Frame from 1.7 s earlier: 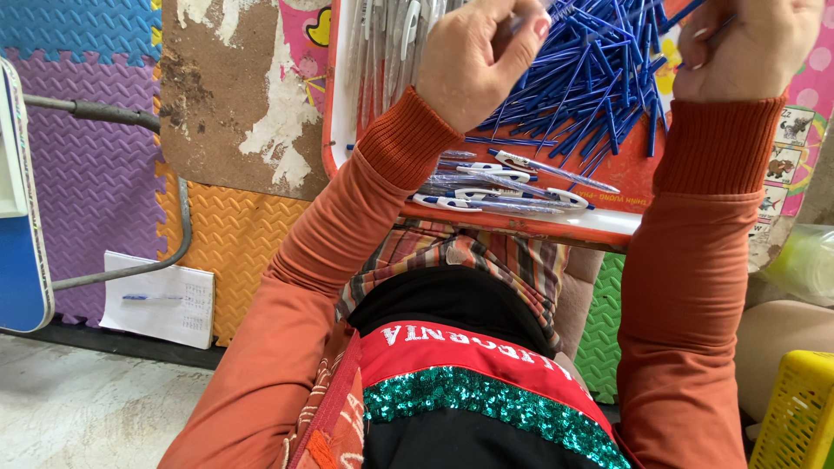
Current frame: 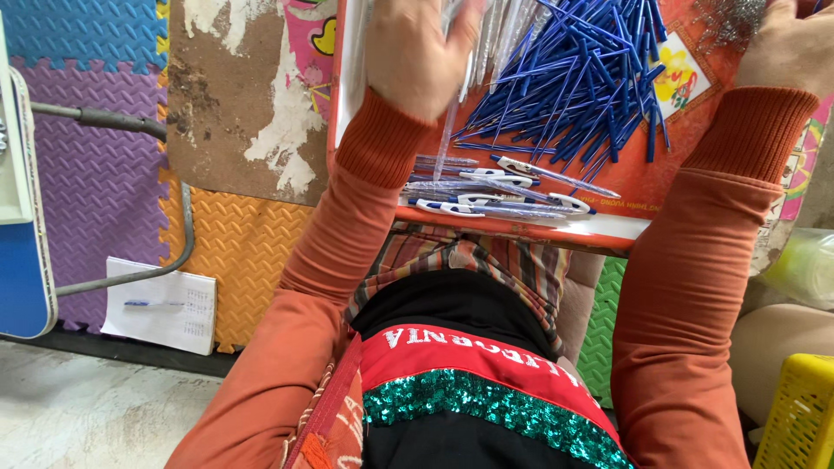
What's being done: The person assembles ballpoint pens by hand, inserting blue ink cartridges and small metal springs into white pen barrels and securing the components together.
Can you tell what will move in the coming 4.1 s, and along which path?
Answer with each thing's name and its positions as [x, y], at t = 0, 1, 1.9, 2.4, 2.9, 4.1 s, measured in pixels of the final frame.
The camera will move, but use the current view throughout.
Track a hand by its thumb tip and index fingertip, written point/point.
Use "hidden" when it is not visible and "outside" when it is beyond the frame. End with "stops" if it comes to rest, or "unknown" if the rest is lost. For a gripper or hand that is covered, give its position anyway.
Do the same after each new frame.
clear pen with white clip: hidden outside outside outside outside [591, 14]
small bunch of blue ink cartridges: [816, 7] outside hidden hidden hidden [733, 22]
left hand: [499, 17]/outside [611, 26]/[633, 16] outside [565, 2]/outside [578, 16]/outside [561, 20]/[591, 12]
right hand: outside/[791, 13] outside outside outside/[606, 11] outside outside

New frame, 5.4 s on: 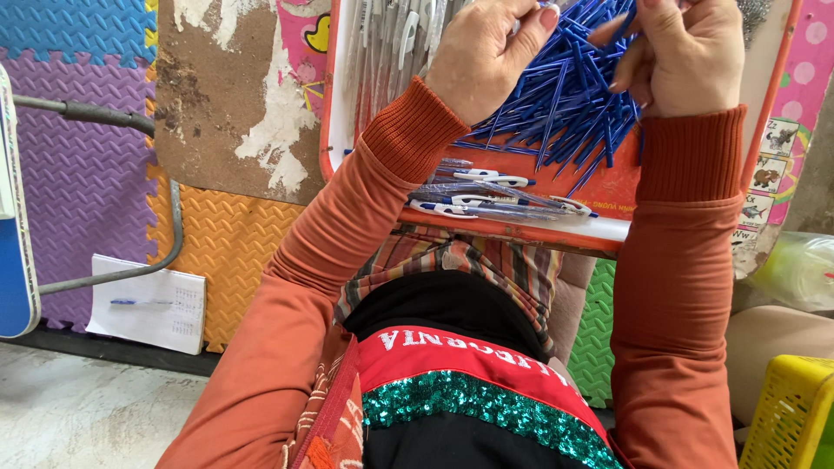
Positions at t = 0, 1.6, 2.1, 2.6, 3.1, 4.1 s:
clear pen with white clip: [553, 7] [575, 37] [784, 94] [821, 96] [797, 142] [791, 126]
small bunch of blue ink cartridges: [625, 26] [665, 29] [819, 147] hidden hidden hidden
right hand: outside/[635, 23] [594, 24]/[633, 56] outside/[802, 62] outside outside outside

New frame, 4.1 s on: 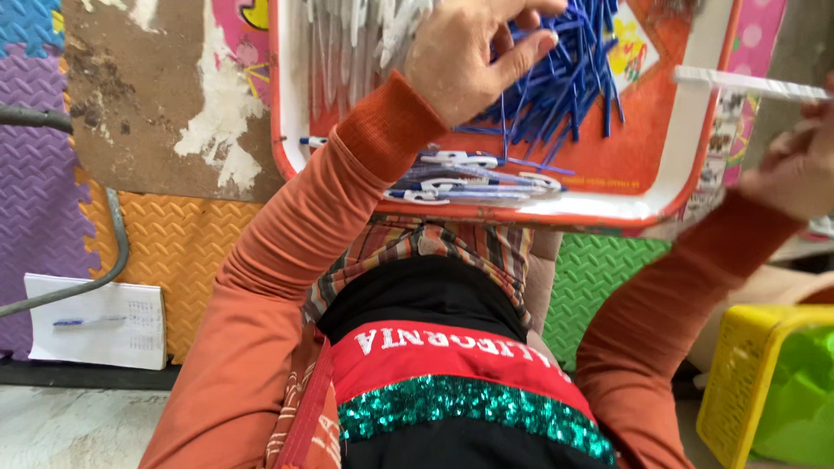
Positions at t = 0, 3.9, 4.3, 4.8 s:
clear pen with white clip: [753, 85] [631, 89] [639, 76] [620, 35]
small bunch of blue ink cartridges: hidden [646, 202] [671, 115] [661, 58]
left hand: [553, 33]/[561, 5] [560, 39]/[518, 54] [563, 40]/[565, 25] [594, 65]/[607, 32]
right hand: [831, 100]/[822, 100] [624, 149]/[627, 180] [644, 110]/[655, 81] [614, 92]/[622, 58]

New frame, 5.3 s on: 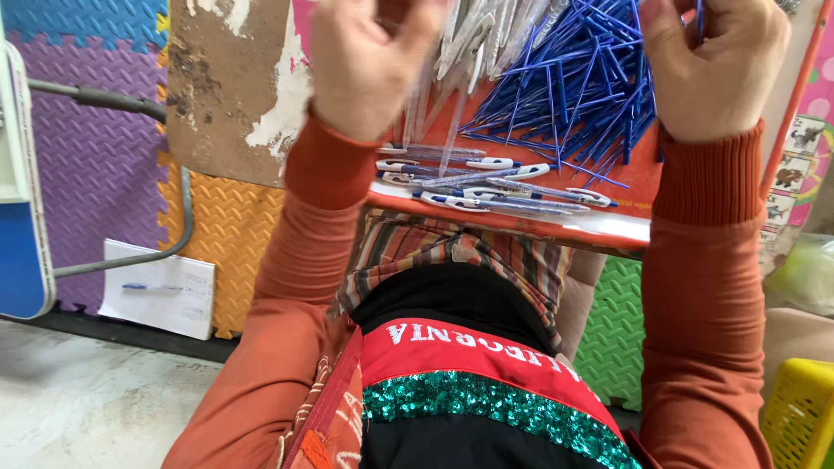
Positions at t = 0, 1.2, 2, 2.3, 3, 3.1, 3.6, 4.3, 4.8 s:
clear pen with white clip: hidden hidden [575, 23] [576, 21] [589, 24] [588, 24] [592, 24] [596, 23] [591, 9]
left hand: outside/[413, 27] [547, 165]/[547, 174] [577, 47]/[553, 47] [579, 48]/[550, 49] [581, 57]/[588, 18] [581, 58]/[589, 17] [582, 58]/[593, 17] [586, 61]/[597, 11] [580, 43]/[575, 19]
right hand: [652, 6]/[681, 49] [664, 14]/[685, 73] [633, 26]/[637, 37] [627, 28]/[619, 23] [619, 24]/[613, 28] [620, 23]/[613, 27] [616, 19]/[610, 26] [615, 21]/[611, 29] [642, 15]/[630, 16]

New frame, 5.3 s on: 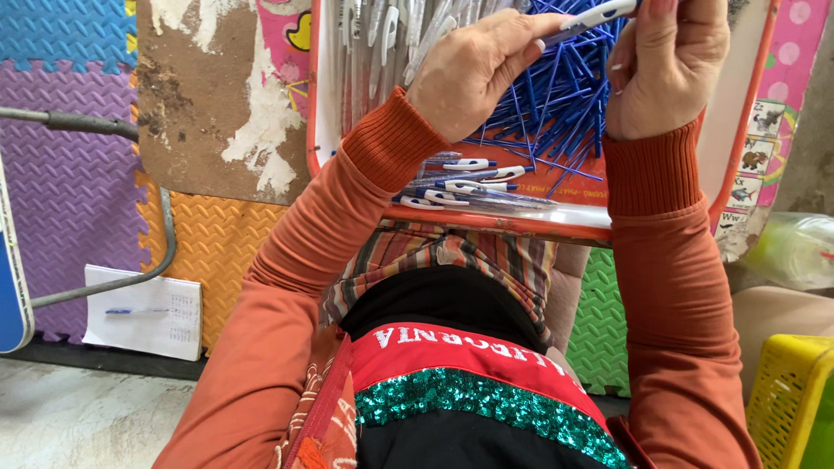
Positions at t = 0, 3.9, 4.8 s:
clear pen with white clip: [584, 22] [562, 18] [527, 40]
small bunch of blue ink cartridges: hidden [640, 27] [622, 30]
left hand: [536, 47]/[565, 18] outside [466, 34]/[469, 14]
right hand: outside [588, 31]/[579, 30] [567, 45]/[563, 43]

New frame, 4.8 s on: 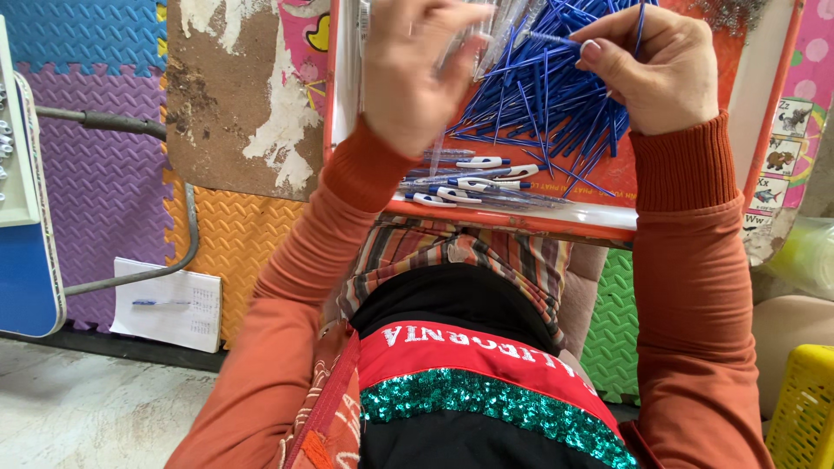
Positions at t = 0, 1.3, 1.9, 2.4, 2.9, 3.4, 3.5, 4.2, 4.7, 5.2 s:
clear pen with white clip: hidden hidden [531, 184] [562, 75] [569, 42] [574, 37] [574, 39] [572, 12] [601, 30] [585, 32]
small bunch of blue ink cartridges: [640, 26] hidden hidden hidden hidden hidden hidden hidden [695, 5] [715, 27]
left hand: [479, 31]/[482, 11] [510, 123]/[499, 126] [507, 169]/[501, 168] [551, 9]/[586, 6] [568, 57]/outside [570, 59]/outside [572, 61]/outside [562, 44]/[571, 18] [561, 46]/[600, 24] [551, 41]/[586, 24]
right hand: [583, 42]/[579, 40] [742, 18]/[770, 66] unknown

